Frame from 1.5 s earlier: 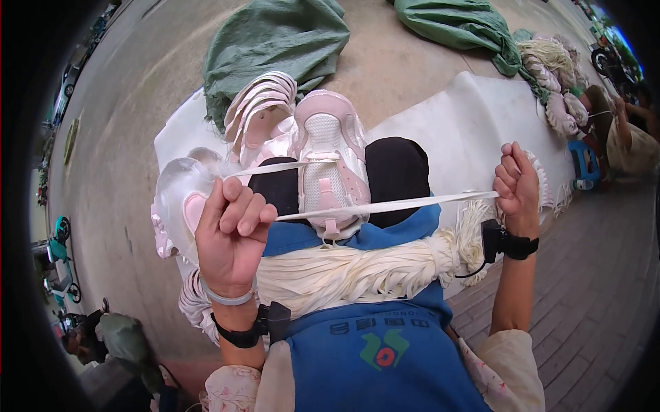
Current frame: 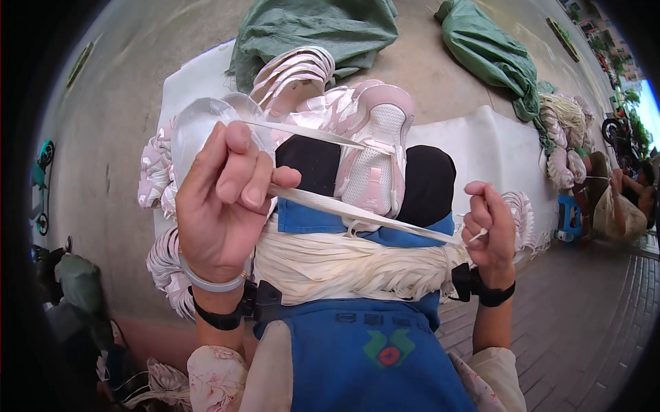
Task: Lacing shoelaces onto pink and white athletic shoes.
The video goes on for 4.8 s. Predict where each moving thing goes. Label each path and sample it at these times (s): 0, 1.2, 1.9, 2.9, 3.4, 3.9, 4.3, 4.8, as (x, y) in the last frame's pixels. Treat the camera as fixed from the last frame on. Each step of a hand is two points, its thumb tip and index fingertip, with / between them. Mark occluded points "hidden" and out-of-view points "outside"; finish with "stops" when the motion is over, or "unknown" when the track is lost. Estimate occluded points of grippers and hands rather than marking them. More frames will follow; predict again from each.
white flat shoelace: (351, 211) (347, 224) (382, 218) (371, 183) (369, 181) (375, 187) (375, 181) (379, 180)
left hand: (224, 128)/(249, 146) (306, 277)/(311, 299) (385, 318)/(373, 322) (365, 197)/(361, 205) (357, 193)/(359, 195) (372, 199)/(369, 203) (382, 222)/(379, 220) (317, 211)/(304, 236)
right hand: (488, 187)/(468, 191) (391, 240)/(385, 229) (375, 184)/(359, 186) (374, 205)/(376, 210) (379, 204)/(373, 213) (388, 206)/(388, 207) (376, 193)/(377, 203) (464, 171)/(459, 188)

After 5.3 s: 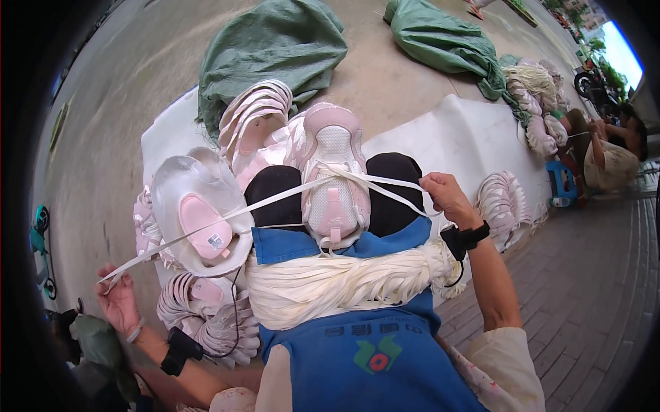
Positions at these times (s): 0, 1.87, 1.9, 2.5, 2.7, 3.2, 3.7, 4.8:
left hand: (98, 287)/(102, 291) (281, 188)/(283, 178) (284, 191)/(287, 183) (301, 185)/(299, 190) (300, 180)/(302, 186) (306, 169)/(307, 178) (309, 172)/(307, 178) (312, 192)/(310, 181)
right hand: (421, 180)/(422, 190) (372, 179)/(373, 174) (374, 177)/(376, 173) (380, 186)/(377, 181) (377, 186)/(376, 183) (370, 180)/(371, 179) (363, 179)/(370, 182) (349, 193)/(349, 182)

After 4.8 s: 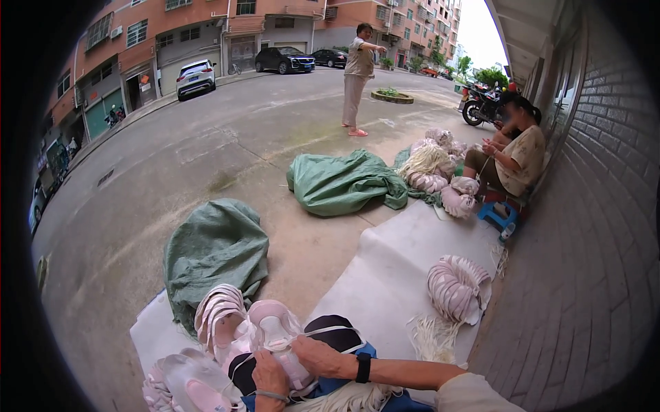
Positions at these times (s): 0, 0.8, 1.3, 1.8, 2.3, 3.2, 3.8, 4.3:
white flat shoelace: (280, 344) (277, 344) (292, 339) (287, 338) (281, 341) (287, 336) (313, 384) (317, 381)
left hand: (275, 363)/(270, 356) (278, 359)/(261, 346) (272, 358)/(261, 349) (265, 355)/(260, 346) (285, 370)/(267, 355) (295, 376)/(277, 362) (295, 347)/(310, 354) (370, 405)/(374, 410)
right hand: (300, 356)/(297, 349) (293, 353)/(292, 347) (277, 361)/(277, 354) (270, 356)/(270, 351) (278, 361)/(280, 357) (275, 364)/(274, 358) (400, 397)/(401, 403) (307, 376)/(311, 389)

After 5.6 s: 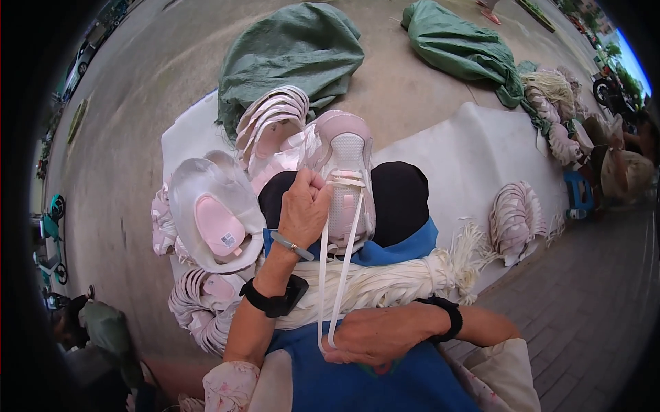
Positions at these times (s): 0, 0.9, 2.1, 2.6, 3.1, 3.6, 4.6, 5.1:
white flat shoelace: (338, 252) (342, 217) (338, 193) (355, 209) (331, 206) (331, 217) (345, 239) (345, 227)
left hand: (330, 185)/(321, 188) (353, 222)/(349, 227) (324, 199)/(313, 209) (394, 238)/(378, 252) (310, 230)/(314, 253) (327, 242)/(323, 261) (379, 300)/(360, 305) (323, 219)/(342, 226)
right hand: (331, 365)/(346, 351) (302, 339)/(319, 323) (363, 193)/(369, 180) (358, 198)/(372, 188) (363, 212)/(373, 211) (361, 211)/(339, 183) (368, 238)/(365, 226) (340, 255)/(337, 276)

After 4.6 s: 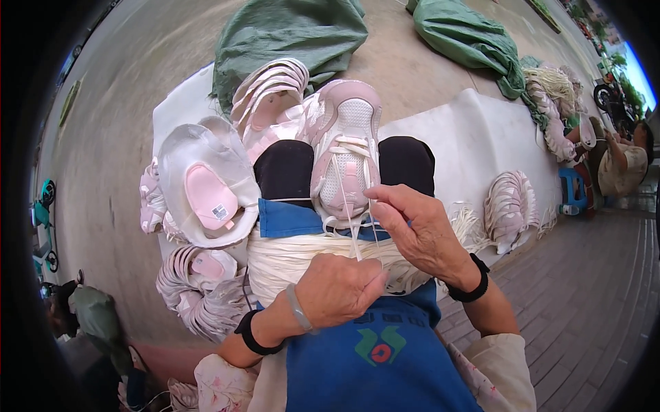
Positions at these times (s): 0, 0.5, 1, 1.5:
white flat shoelace: (351, 211) (350, 198) (353, 171) (343, 159)
left hand: (384, 278)/(364, 283) (326, 189)/(346, 199) (300, 186)/(313, 196) (92, 226)/(94, 208)
right hand: (377, 210)/(373, 198) (345, 227)/(341, 250) (402, 200)/(395, 211) (453, 151)/(446, 168)

